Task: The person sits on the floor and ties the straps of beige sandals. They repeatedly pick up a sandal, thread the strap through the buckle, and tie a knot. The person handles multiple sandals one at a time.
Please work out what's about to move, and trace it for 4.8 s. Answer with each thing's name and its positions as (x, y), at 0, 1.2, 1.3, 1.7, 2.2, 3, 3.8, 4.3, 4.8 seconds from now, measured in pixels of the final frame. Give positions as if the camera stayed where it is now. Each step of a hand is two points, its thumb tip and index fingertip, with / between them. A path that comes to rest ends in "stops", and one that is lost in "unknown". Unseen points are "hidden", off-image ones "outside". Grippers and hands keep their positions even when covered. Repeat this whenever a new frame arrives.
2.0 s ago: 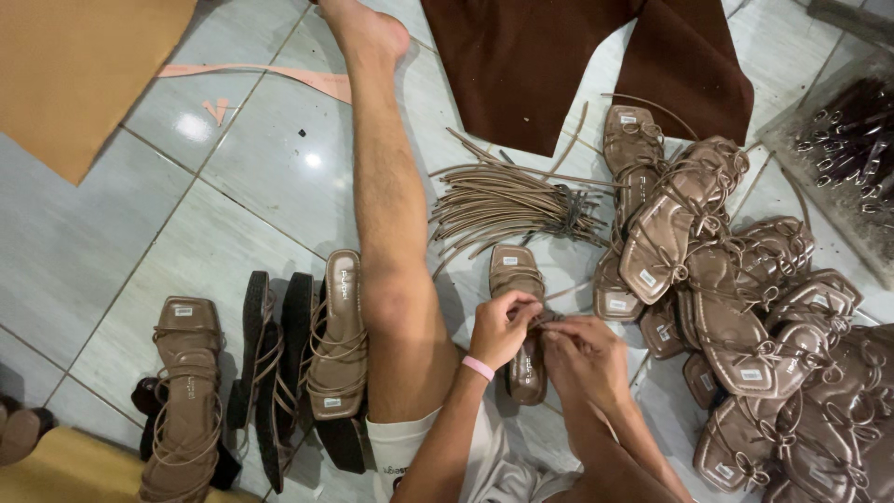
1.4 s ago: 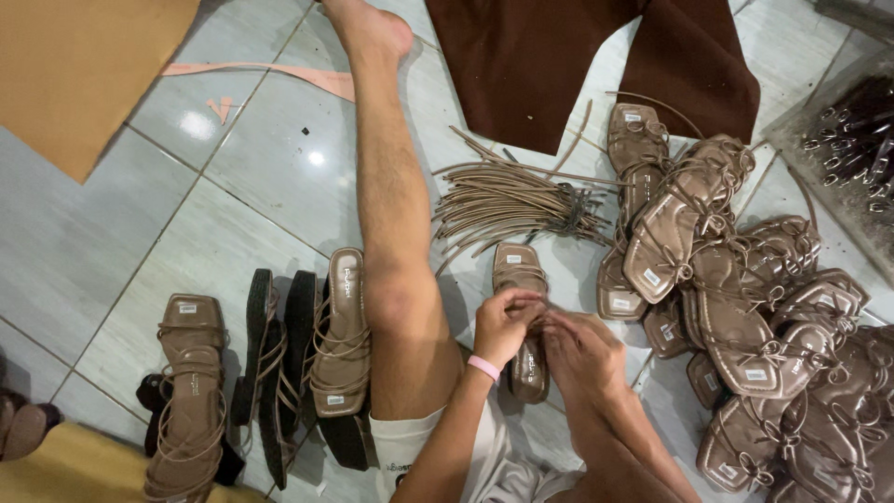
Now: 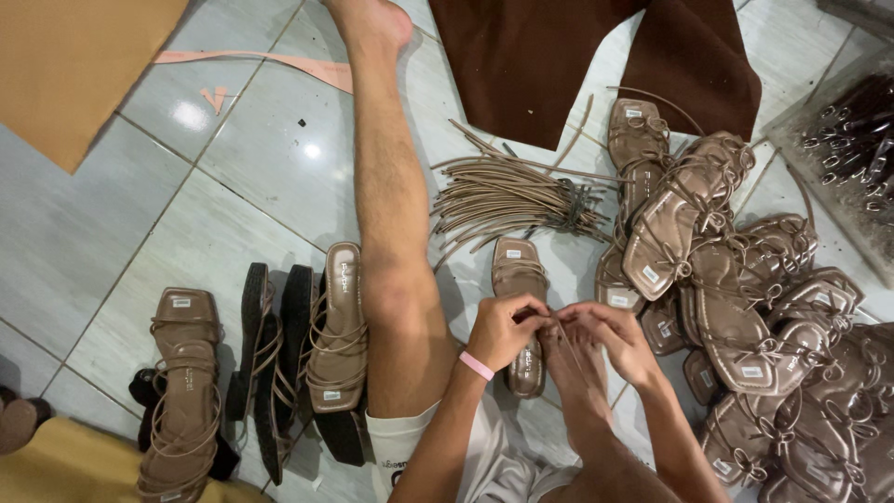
left hand: (547, 320)/(544, 313) (544, 313)/(537, 313) (546, 314)/(538, 313) (543, 312)/(538, 311) (543, 316)/(540, 309) (540, 309)/(541, 305) (534, 305)/(535, 304) (542, 342)/(541, 301) (546, 323)/(552, 312)
right hand: (580, 317)/(560, 311) (553, 356)/(541, 346) (555, 353)/(546, 342) (553, 340)/(552, 342) (561, 324)/(552, 306) (634, 370)/(614, 366) (571, 336)/(565, 344) (583, 340)/(577, 343) (579, 351)/(576, 363)

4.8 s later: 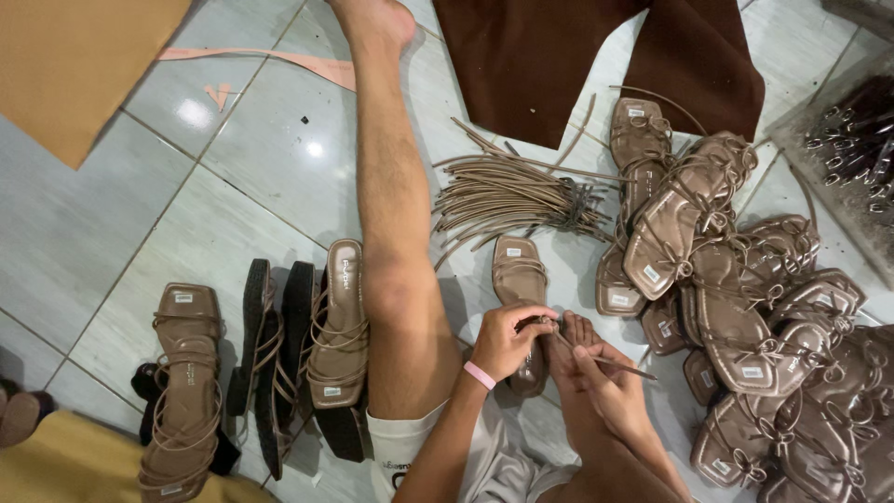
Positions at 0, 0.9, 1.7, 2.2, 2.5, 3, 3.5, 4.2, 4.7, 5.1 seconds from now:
beige strappy sandal: (522, 314) (527, 312) (542, 309) (543, 309) (545, 309) (543, 310) (544, 310) (542, 310) (544, 310) (514, 324)
left hand: (547, 325)/(553, 314) (552, 325)/(547, 294) (552, 311)/(557, 295) (551, 316)/(559, 298) (557, 317)/(562, 300) (561, 318)/(564, 302) (562, 318)/(562, 302) (562, 314)/(557, 299) (549, 305)/(538, 283) (502, 306)/(514, 303)
right hand: (580, 354)/(577, 365) (608, 340)/(597, 333) (594, 311)/(594, 299) (598, 317)/(601, 306) (596, 325)/(600, 311) (587, 334)/(590, 315) (589, 323)/(590, 299) (588, 312)/(588, 299) (575, 308)/(566, 295) (582, 306)/(577, 289)

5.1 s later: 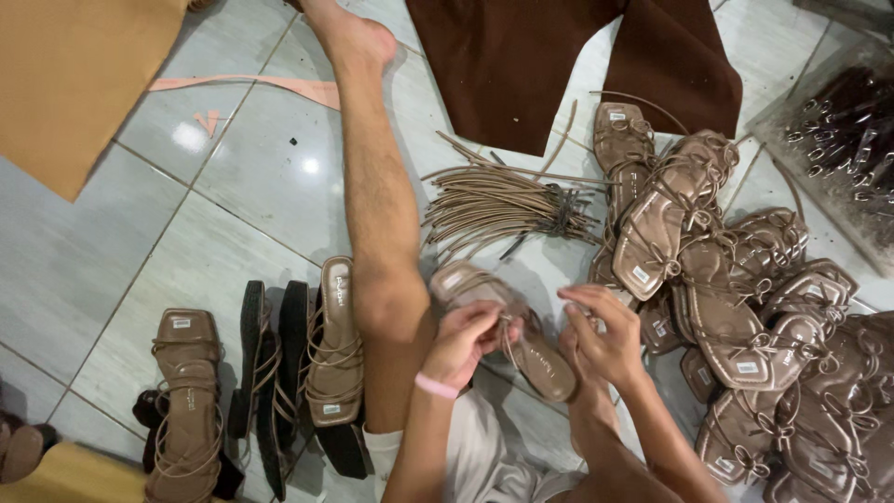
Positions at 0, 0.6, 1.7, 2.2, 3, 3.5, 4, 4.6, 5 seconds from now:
beige strappy sandal: (504, 330) (556, 330) (547, 322) (528, 330) (541, 338) (549, 337) (535, 345) (505, 310) (517, 311)
left hand: (492, 312)/(504, 309) (551, 341)/(556, 317) (549, 341)/(555, 324) (549, 340)/(552, 324) (560, 351)/(565, 333) (556, 345)/(563, 332) (553, 360)/(552, 361) (553, 340)/(547, 341) (506, 332)/(511, 295)
right hand: (570, 309)/(564, 292) (596, 353)/(598, 330) (591, 341)/(589, 317) (582, 349)/(578, 331) (582, 350)/(578, 333) (584, 354)/(583, 342) (573, 375)/(572, 319) (570, 345)/(584, 321) (540, 335)/(534, 318)

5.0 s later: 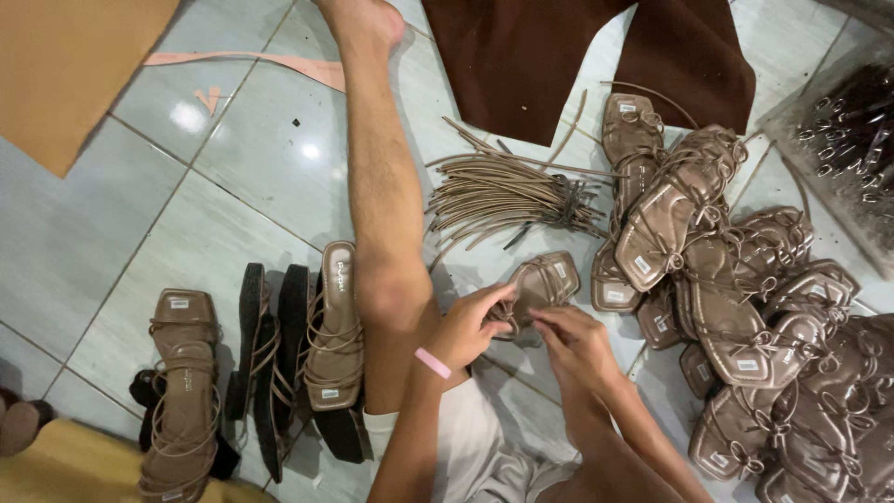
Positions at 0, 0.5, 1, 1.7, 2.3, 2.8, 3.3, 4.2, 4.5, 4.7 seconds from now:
left hand: (507, 325)/(513, 288) (512, 314)/(506, 299) (529, 330)/(526, 306) (538, 333)/(525, 309) (535, 328)/(538, 312) (541, 329)/(543, 316) (531, 313)/(529, 311) (527, 313)/(522, 308) (525, 303)/(515, 305) (526, 306)/(514, 309)
right hand: (541, 329)/(536, 311) (541, 326)/(532, 306) (556, 332)/(545, 315) (566, 320)/(554, 308) (560, 317)/(552, 309) (554, 315)/(544, 310) (534, 328)/(541, 309) (526, 327)/(530, 310) (527, 325)/(538, 316) (527, 331)/(537, 322)

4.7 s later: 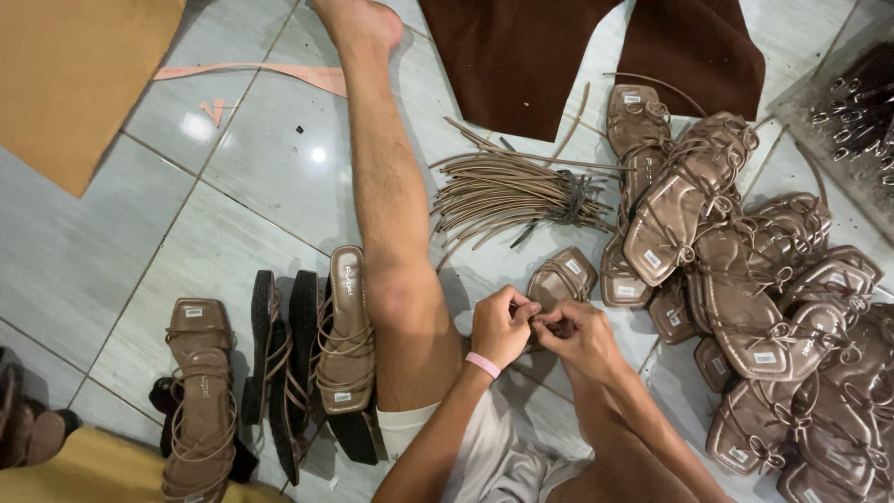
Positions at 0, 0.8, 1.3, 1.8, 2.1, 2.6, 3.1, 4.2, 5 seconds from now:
left hand: (536, 303)/(524, 307) (544, 320)/(542, 309) (541, 318)/(543, 307) (545, 316)/(548, 300) (550, 325)/(547, 306) (537, 318)/(541, 310) (538, 323)/(545, 295) (550, 333)/(548, 309) (538, 301)/(531, 302)
right hand: (539, 328)/(549, 320) (559, 331)/(560, 324) (561, 330)/(558, 330) (563, 328)/(556, 319) (566, 327)/(557, 318) (565, 344)/(548, 331) (588, 325)/(577, 308) (562, 327)/(558, 318) (541, 321)/(550, 308)

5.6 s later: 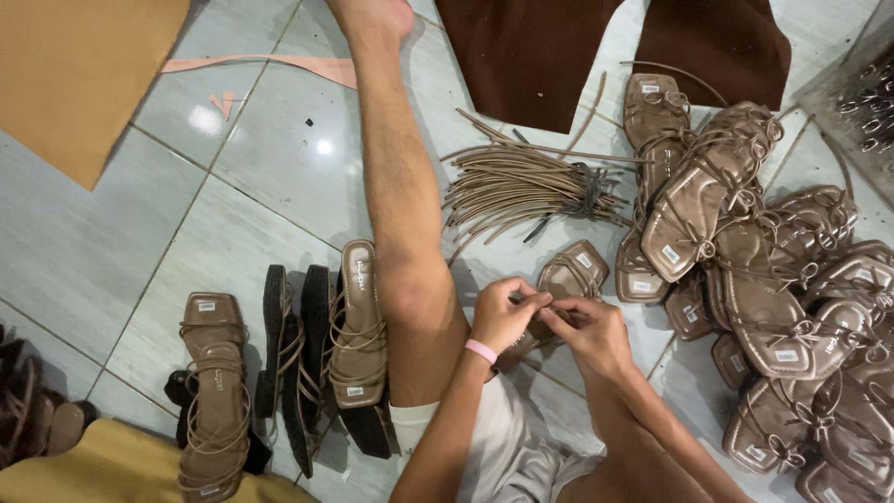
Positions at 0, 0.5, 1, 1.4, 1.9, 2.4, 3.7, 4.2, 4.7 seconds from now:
left hand: (547, 296)/(539, 301) (552, 300)/(540, 308) (551, 305)/(542, 304) (547, 301)/(536, 310) (539, 304)/(539, 297) (542, 319)/(536, 306) (561, 330)/(552, 314) (553, 328)/(548, 307) (542, 326)/(535, 310)
right hand: (548, 316)/(553, 304) (552, 326)/(559, 319) (549, 321)/(556, 309) (550, 323)/(554, 319) (549, 338)/(552, 301) (566, 333)/(576, 307) (575, 330)/(569, 319) (569, 328)/(565, 315) (573, 333)/(574, 322)

